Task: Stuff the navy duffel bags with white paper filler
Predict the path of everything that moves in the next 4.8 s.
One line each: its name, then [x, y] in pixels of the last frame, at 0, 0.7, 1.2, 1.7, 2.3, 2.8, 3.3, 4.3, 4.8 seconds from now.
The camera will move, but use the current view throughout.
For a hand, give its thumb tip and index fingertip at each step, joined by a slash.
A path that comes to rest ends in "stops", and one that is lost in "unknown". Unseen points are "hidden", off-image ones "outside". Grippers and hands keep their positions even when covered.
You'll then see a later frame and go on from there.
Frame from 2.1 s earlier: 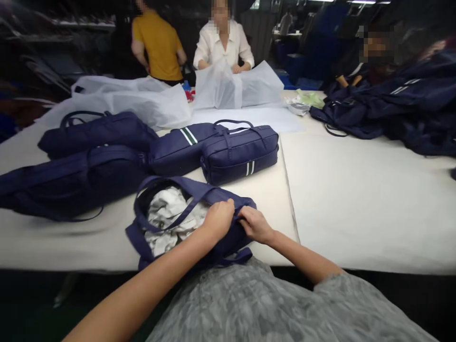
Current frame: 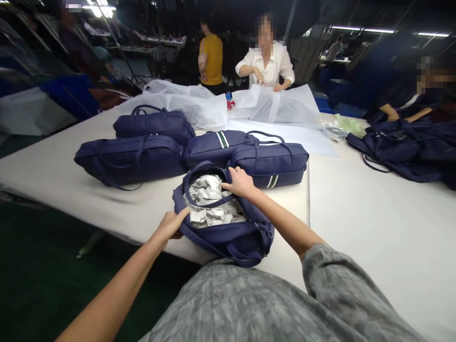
navy duffel bag: [224, 217] [225, 219] [225, 215] [221, 213] [214, 210] [220, 201] [224, 203] [229, 205] [238, 219]
crumpled white paper filler: [212, 201] [224, 227] [221, 215] [219, 205] [208, 197] [212, 184] [217, 191] [228, 196] [237, 216]
left hand: [189, 209]/[181, 222] [196, 205]/[195, 204] [188, 204]/[182, 201] [179, 203]/[181, 204] [184, 203]/[180, 209] [190, 198]/[187, 197] [212, 207]/[211, 201] [243, 187]/[245, 183] [246, 179]/[248, 172]
right hand: [224, 185]/[231, 172] [227, 200]/[223, 201] unknown

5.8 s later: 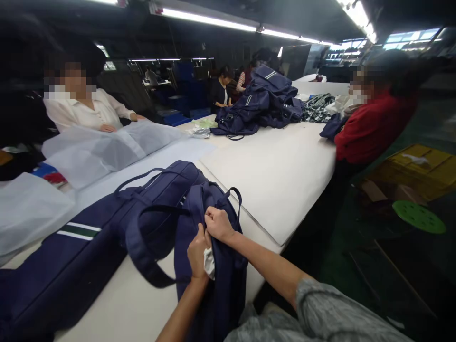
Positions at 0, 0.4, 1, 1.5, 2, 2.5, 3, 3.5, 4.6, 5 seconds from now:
navy duffel bag: [210, 261] [214, 240] [217, 224] [216, 218] [213, 213] [220, 218] [221, 213] [218, 207] [220, 214] [219, 216]
crumpled white paper filler: [209, 262] [224, 246] [227, 225] [220, 220] [219, 217] [227, 224] [227, 215] [223, 207] [223, 215] [223, 216]
left hand: [204, 231]/[201, 225] [216, 218]/[210, 212] [213, 219]/[213, 209] [203, 169]/[205, 171] [214, 180]/[213, 181] [215, 174]/[214, 175] [212, 174]/[210, 176] stops
right hand: [208, 217]/[208, 221] [216, 199]/[220, 206] [216, 181]/[218, 183] [217, 180]/[220, 179] [216, 179]/[218, 181] [220, 184]/[216, 185] [218, 178]/[216, 176] [216, 177]/[215, 175] [214, 176]/[213, 177] [215, 176]/[217, 177]

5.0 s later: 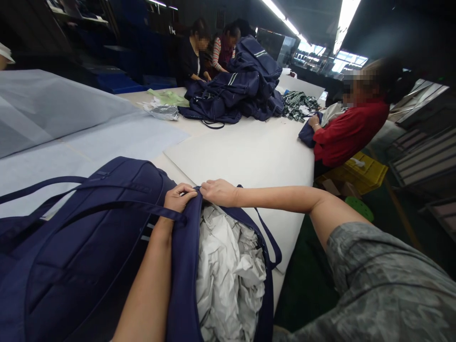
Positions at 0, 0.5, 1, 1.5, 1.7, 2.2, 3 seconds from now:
navy duffel bag: [219, 271] [223, 266] [223, 285] [212, 279] [224, 293] [232, 303] outside
crumpled white paper filler: [228, 274] [234, 266] [235, 291] [223, 268] [237, 295] [248, 283] outside
left hand: [196, 192]/[193, 194] [200, 188]/[196, 189] [202, 194]/[197, 194] [187, 198]/[180, 199] [181, 222]/[174, 218] [241, 325]/[202, 301] outside
right hand: [205, 194]/[206, 195] [211, 189]/[211, 189] [219, 217]/[221, 220] outside [262, 267]/[258, 265] [265, 260]/[263, 233] outside/[236, 322]

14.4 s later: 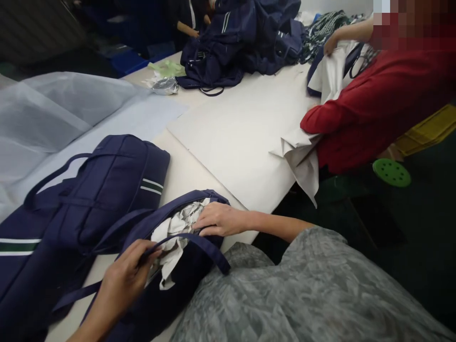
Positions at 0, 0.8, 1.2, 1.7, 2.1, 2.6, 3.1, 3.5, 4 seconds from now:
navy duffel bag: [160, 266] [155, 272] [163, 269] [155, 287] [154, 294] [154, 299] [153, 304] [150, 315] [145, 304]
crumpled white paper filler: [178, 233] [158, 257] [156, 253] [164, 242] [167, 244] [175, 240] [165, 257] [143, 276] [161, 251]
left hand: [161, 259]/[159, 253] [86, 308]/[85, 291] [97, 334]/[92, 328] [116, 338]/[103, 337] outside/[103, 341] [126, 323]/[118, 322] [117, 341]/outside outside outside
right hand: [198, 234]/[195, 230] [188, 229]/[185, 227] [162, 267]/[167, 260] [125, 311]/[132, 309] [112, 335]/[130, 308] [124, 310]/[135, 300] [164, 225]/[170, 227] [155, 249]/[156, 248] [159, 266]/[157, 270]

